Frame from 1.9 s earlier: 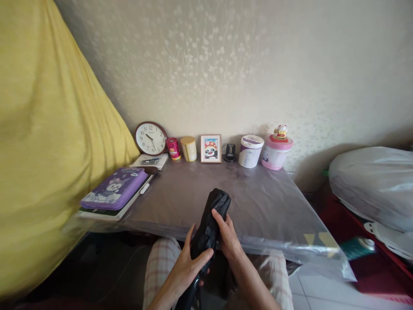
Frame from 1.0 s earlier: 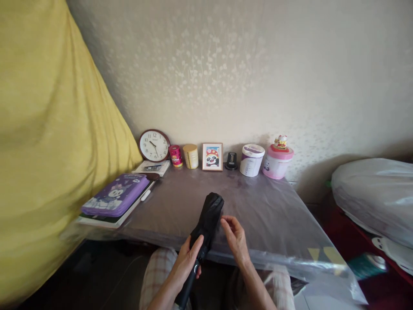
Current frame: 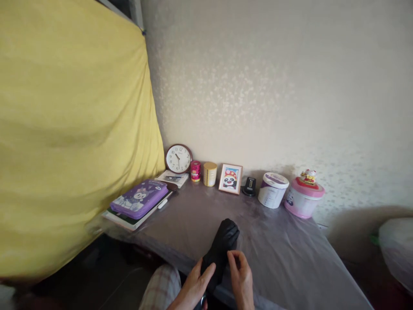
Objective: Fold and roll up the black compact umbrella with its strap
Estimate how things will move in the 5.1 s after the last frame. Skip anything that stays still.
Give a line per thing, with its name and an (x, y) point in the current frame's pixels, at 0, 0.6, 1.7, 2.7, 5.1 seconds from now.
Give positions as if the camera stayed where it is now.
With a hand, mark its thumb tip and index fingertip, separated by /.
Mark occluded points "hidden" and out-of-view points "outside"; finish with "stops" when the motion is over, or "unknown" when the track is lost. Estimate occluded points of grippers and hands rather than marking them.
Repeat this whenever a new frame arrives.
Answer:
black compact umbrella: (216, 254) (213, 258) (211, 252) (205, 249) (241, 243)
left hand: (216, 261)/(214, 258) (207, 256)/(202, 258) (194, 291)/(199, 258) unknown
right hand: (229, 252)/(228, 255) (241, 260)/(242, 259) (219, 261)/(210, 249) (232, 268)/(225, 265) unknown

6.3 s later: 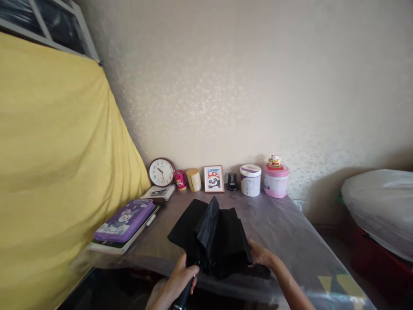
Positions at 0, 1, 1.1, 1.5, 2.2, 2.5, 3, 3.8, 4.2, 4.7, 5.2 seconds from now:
black compact umbrella: (208, 238) (214, 247) (213, 247) (215, 247) (213, 250) (214, 250) (215, 251) (219, 253) (218, 252) (219, 250) (218, 248)
left hand: (198, 268)/(197, 257) (198, 275)/(196, 255) (198, 275)/(196, 256) (201, 275)/(197, 256) (199, 281)/(199, 254) (200, 285)/(200, 256) (201, 285)/(192, 253) (201, 287)/(202, 253) (201, 288)/(202, 254) (202, 286)/(201, 253) (202, 285)/(200, 253)
right hand: (242, 260)/(237, 253) (262, 262)/(270, 276) (263, 264)/(272, 277) (262, 246)/(265, 251) (206, 218)/(197, 217) (200, 217)/(198, 220) (201, 223)/(200, 226) (207, 225)/(206, 226) (209, 218)/(208, 217) (229, 206)/(226, 205) (243, 240)/(230, 234)

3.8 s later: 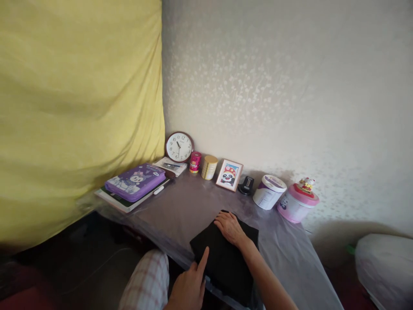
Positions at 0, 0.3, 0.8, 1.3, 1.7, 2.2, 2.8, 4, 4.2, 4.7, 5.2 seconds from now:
right hand: (216, 222)/(214, 221) (220, 216)/(218, 213) (249, 215)/(244, 211) (257, 257)/(244, 245) (243, 241)/(234, 235) (218, 226)/(211, 223) (215, 224)/(212, 222) (200, 222)/(200, 224) (201, 225)/(201, 226) (212, 236)/(208, 231) (219, 217)/(218, 211)

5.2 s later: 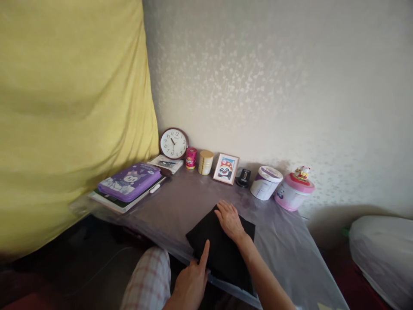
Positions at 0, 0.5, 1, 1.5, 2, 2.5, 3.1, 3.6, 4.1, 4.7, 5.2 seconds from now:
right hand: (216, 211)/(216, 205) (214, 228)/(209, 226) (257, 257)/(248, 244) (256, 262)/(243, 247) (252, 261)/(242, 246) (249, 251)/(240, 245) (218, 216)/(212, 213) (208, 214)/(204, 213) (205, 215)/(202, 215) (204, 216)/(201, 214) (209, 224)/(206, 222)

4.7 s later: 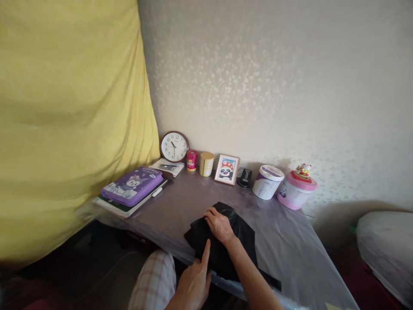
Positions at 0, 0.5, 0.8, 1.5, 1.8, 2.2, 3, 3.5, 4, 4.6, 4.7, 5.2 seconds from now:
right hand: (207, 217)/(204, 215) (212, 225)/(208, 223) (217, 211)/(215, 205) (256, 239)/(249, 232) (259, 253)/(251, 242) (261, 254)/(253, 244) (239, 228)/(232, 223) (213, 209)/(207, 207) (204, 213)/(201, 214) (203, 215)/(200, 216) (203, 216)/(200, 216) (218, 224)/(213, 218)

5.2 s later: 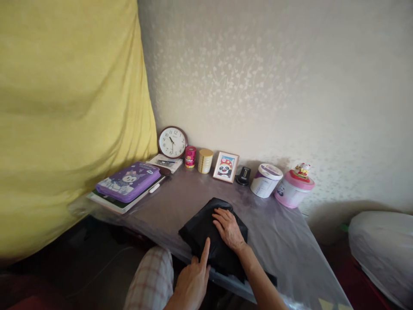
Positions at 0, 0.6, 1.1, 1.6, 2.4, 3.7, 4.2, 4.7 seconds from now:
left hand: (204, 266)/(208, 241) (205, 266)/(207, 241) (204, 267)/(206, 241) (206, 264)/(204, 239) (208, 258)/(201, 236) (205, 273)/(207, 242) (206, 267)/(204, 240) (206, 268)/(204, 241)
right hand: (216, 222)/(212, 216) (214, 212)/(211, 208) (222, 205)/(220, 202) (254, 242)/(247, 232) (241, 232)/(233, 227) (204, 216)/(199, 215) (206, 221)/(201, 217) (219, 205)/(217, 200)

